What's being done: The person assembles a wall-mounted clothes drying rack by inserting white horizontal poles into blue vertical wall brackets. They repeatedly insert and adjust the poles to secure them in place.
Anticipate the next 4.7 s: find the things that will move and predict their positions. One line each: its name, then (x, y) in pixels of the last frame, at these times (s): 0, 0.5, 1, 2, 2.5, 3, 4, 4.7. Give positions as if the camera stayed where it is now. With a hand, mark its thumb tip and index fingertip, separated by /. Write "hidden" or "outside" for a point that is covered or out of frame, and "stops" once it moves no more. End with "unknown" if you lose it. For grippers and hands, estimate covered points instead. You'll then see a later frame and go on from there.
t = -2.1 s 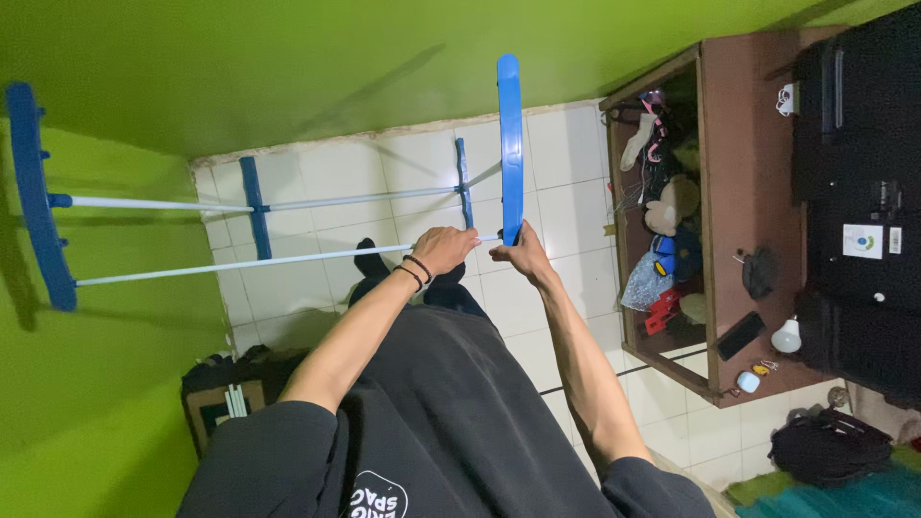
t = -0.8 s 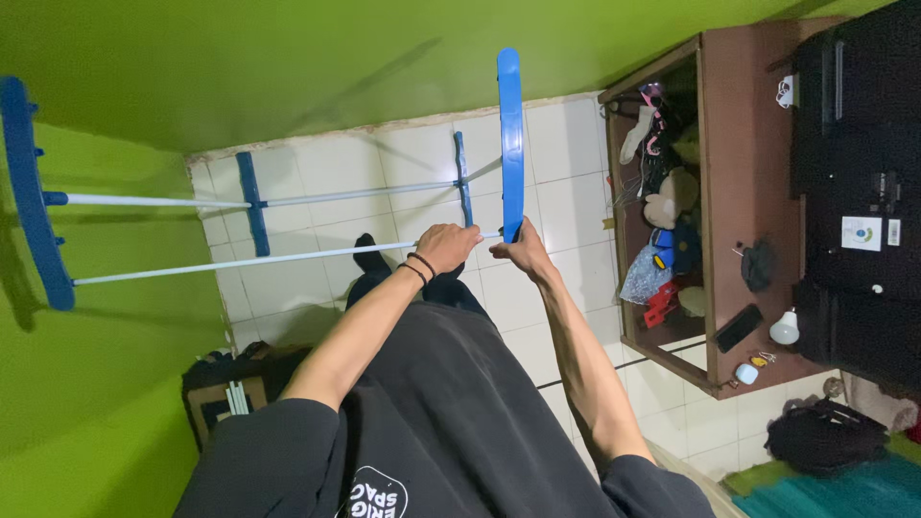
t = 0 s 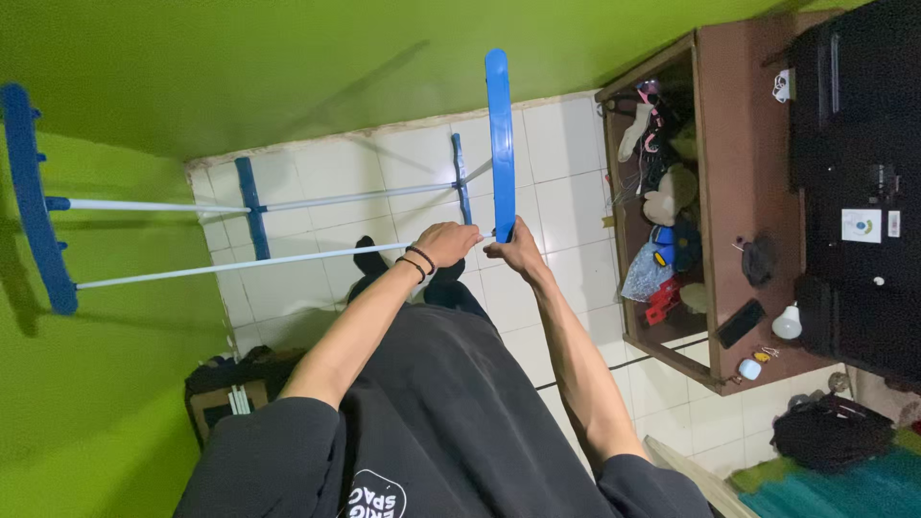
left hand: (480, 237)/(472, 241) (480, 239)/(469, 238) (483, 235)/(468, 248) (482, 238)/(473, 240) (479, 238)/(469, 242) (472, 243)/(458, 239) (464, 251)/(469, 230) (476, 237)/(469, 242)

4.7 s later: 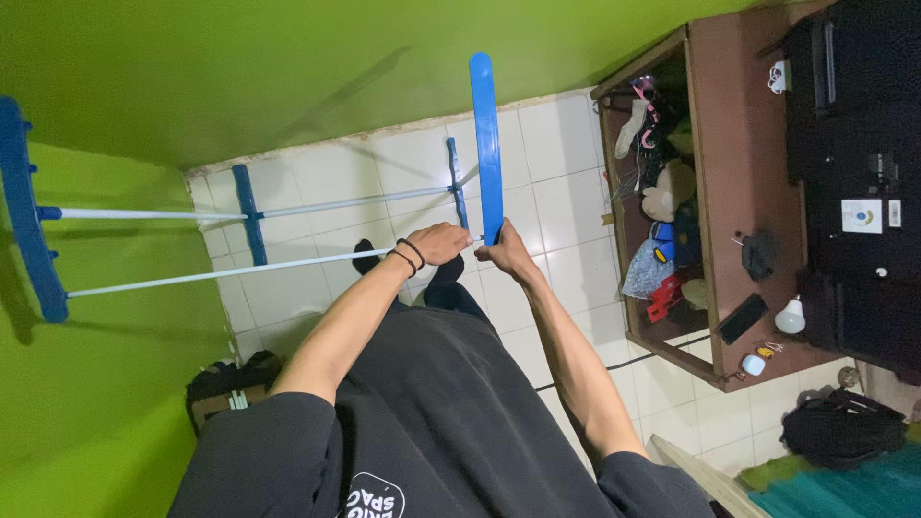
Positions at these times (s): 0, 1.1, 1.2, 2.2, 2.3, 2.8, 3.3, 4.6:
white rack pole: (275, 266) (274, 269) (275, 269) (276, 262) (276, 262) (261, 270) (218, 261) (218, 261)
blue and white drying rack frame: (351, 201) (351, 203) (352, 201) (347, 203) (348, 204) (316, 224) (316, 212) (316, 212)
left hand: (470, 240)/(463, 246) (465, 243)/(457, 245) (467, 240)/(460, 246) (435, 248)/(434, 239) (429, 250)/(429, 239) (385, 262)/(373, 239) (279, 327)/(251, 312) (216, 458)/(205, 468)
right hand: (477, 250)/(487, 224) (477, 250)/(487, 224) (477, 250)/(486, 225) (475, 244)/(494, 216) (476, 242)/(496, 213) (457, 236)/(487, 194) (315, 297)/(297, 262) (197, 408)/(176, 405)

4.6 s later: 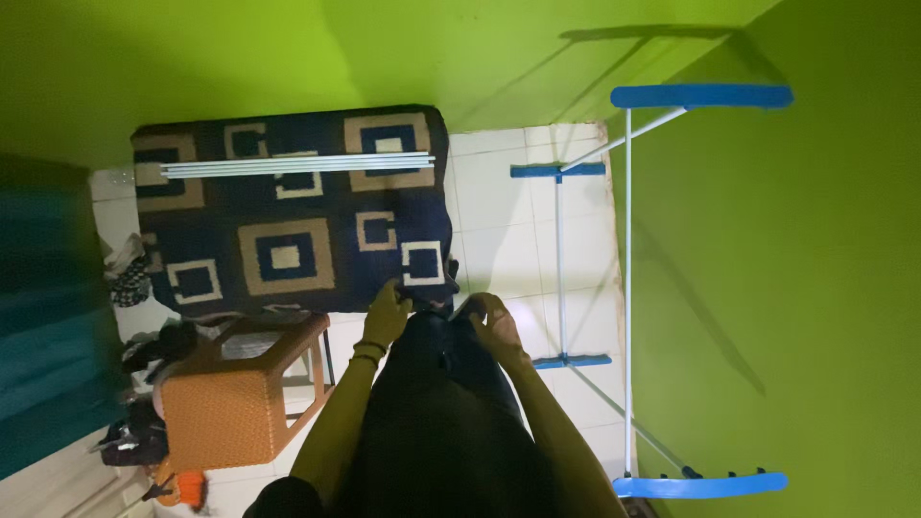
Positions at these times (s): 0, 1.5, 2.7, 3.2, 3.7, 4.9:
white rack pole: hidden (307, 129) (296, 145) (335, 145) (352, 192) (494, 237)
left hand: (408, 301)/(394, 281) (393, 153)/(393, 130) (383, 155)/(388, 150) (405, 167)/(411, 161) (367, 200)/(368, 198) (491, 226)/(488, 206)
right hand: (474, 313)/(476, 292) (416, 209)/(430, 194) (409, 182)/(424, 163) (438, 162)/(438, 162) (483, 232)/(513, 240) (501, 269)/(509, 277)

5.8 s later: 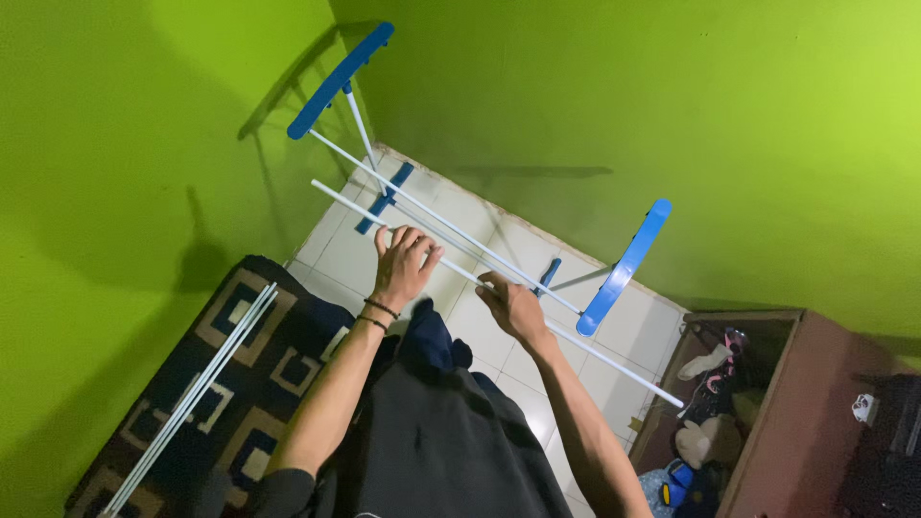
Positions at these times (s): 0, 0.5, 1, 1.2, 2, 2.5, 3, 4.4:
white rack pole: (492, 291) (479, 242) (461, 225) (469, 209) (511, 233) (494, 308) (526, 306) (576, 290)
blue and white drying rack frame: (463, 245) (463, 245) (463, 245) (463, 245) (452, 177) (481, 208) (487, 218) (493, 226)
left hand: (441, 250)/(432, 251) (424, 199)/(418, 200) (397, 172)/(395, 166) (392, 150)/(390, 141) (368, 118)/(353, 87) (402, 151)/(395, 114) (407, 149)/(405, 118) (403, 158)/(402, 148)
right hand: (478, 289)/(483, 280) (458, 234)/(463, 229) (416, 191)/(423, 189) (418, 171)/(424, 168) (465, 185)/(468, 188) (478, 241)/(481, 244) (489, 248)/(494, 246) (502, 245)/(505, 248)

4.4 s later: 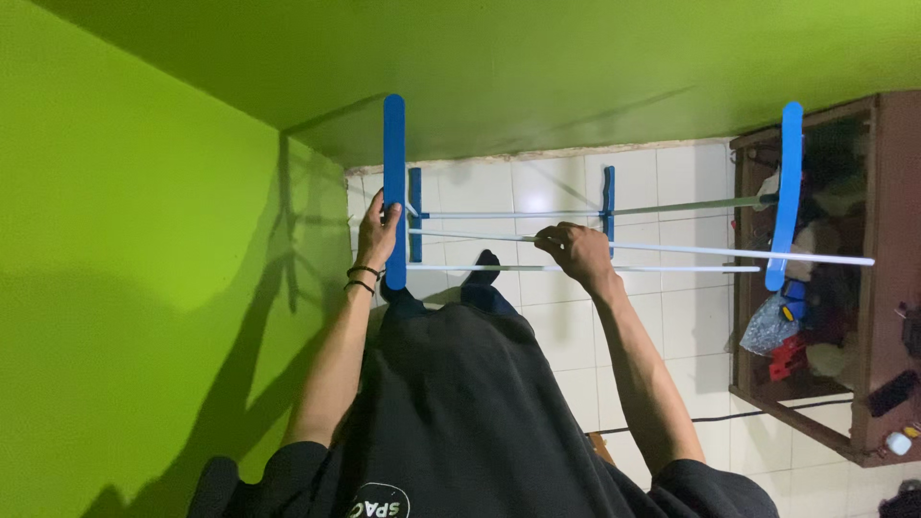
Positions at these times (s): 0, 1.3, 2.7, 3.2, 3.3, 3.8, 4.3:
white rack pole: (633, 246) (568, 238) (553, 221) (533, 235) (531, 236) (451, 195) (319, 156)
blue and white drying rack frame: (512, 214) (487, 218) (475, 210) (461, 214) (459, 214) (454, 216) (446, 221)
left hand: (396, 208)/(388, 194) (348, 224)/(340, 218) (342, 218)/(335, 214) (331, 219)/(325, 216) stops
right hand: (536, 242)/(540, 241) (475, 240)/(469, 231) (443, 227)/(441, 220) (435, 236)/(435, 228) (434, 236)/(436, 226) (395, 174)/(402, 174) (278, 97)/(267, 113)

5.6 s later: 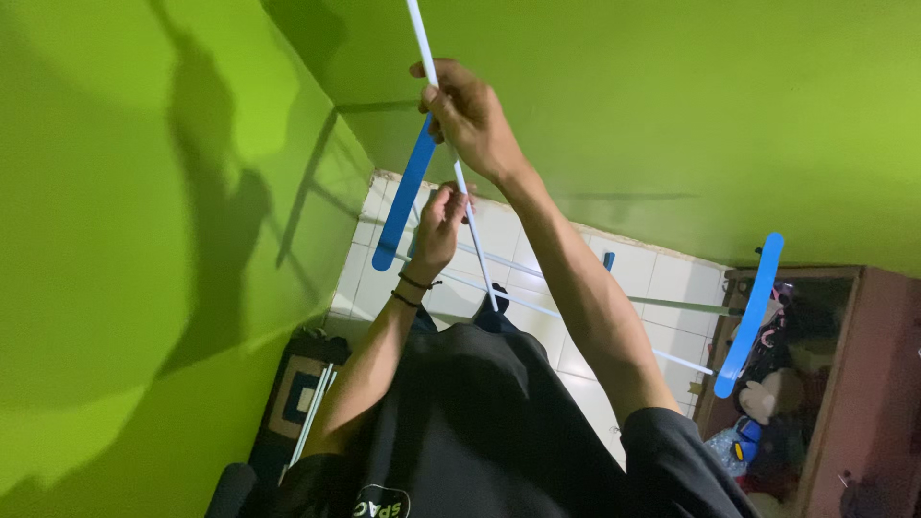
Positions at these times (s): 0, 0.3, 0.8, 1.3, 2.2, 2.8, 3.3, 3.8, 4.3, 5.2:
white rack pole: (449, 137) (410, 151) (402, 149) (455, 182) (541, 270) (554, 271) (550, 274) stops
blue and white drying rack frame: (511, 265) (511, 265) (511, 265) (511, 265) (511, 265) (511, 265) (500, 244) (506, 247) (510, 250) (498, 250)
left hand: (463, 194)/(473, 193) (413, 159)/(423, 150) (439, 193)/(438, 186) (432, 206)/(431, 193) (439, 208)/(452, 211) (422, 226)/(423, 225) (378, 233)/(366, 209) stops
right hand: (429, 93)/(416, 73) (419, 127)/(412, 99) (366, 153)/(367, 113) (435, 174)/(431, 163) (499, 247)/(504, 245) (467, 239)/(463, 229) (453, 246)/(448, 235) stops

